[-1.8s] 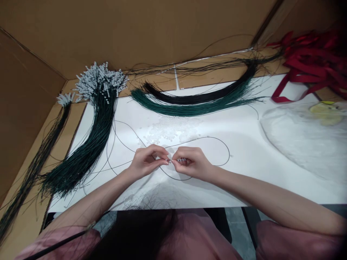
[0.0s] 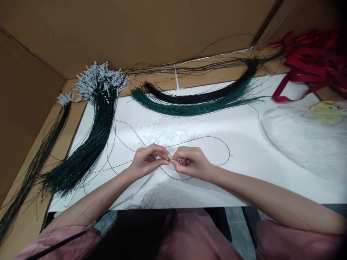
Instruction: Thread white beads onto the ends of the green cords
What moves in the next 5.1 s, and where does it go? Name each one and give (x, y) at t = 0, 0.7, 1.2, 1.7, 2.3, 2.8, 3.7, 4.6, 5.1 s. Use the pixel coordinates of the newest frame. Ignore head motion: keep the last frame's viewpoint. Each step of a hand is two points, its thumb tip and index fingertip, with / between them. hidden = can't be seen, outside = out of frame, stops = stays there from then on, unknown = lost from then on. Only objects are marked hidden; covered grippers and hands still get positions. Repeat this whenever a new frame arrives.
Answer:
left hand: (169, 165)/(167, 155) (169, 165)/(168, 155) (170, 164)/(168, 154) (169, 163)/(169, 155) (169, 164)/(169, 155) (171, 164)/(170, 155) (167, 162)/(169, 156) (168, 162)/(169, 158) (165, 157)/(167, 153)

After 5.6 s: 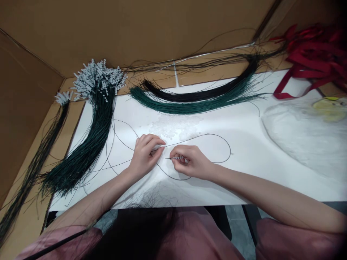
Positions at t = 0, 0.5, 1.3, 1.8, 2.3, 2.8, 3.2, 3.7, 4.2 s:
left hand: (162, 147)/(165, 146) (156, 142)/(158, 137) (156, 142)/(160, 143) (158, 142)/(161, 144) (158, 143)/(162, 143) (155, 145)/(161, 145) (161, 151)/(165, 153) (165, 155)/(167, 155) (166, 158)/(166, 155)

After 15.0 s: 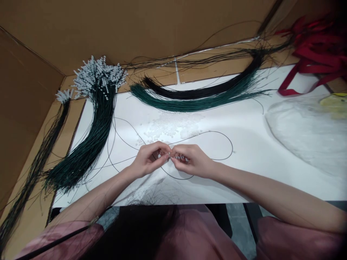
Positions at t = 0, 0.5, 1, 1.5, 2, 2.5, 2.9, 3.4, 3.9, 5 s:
left hand: (169, 157)/(170, 154) (168, 157)/(170, 153) (168, 156)/(170, 152) (168, 156)/(170, 152) (167, 156)/(170, 151) (167, 155)/(168, 150) (167, 156)/(167, 151) (166, 154)/(167, 148) (167, 154)/(168, 151) (161, 144)/(163, 142)

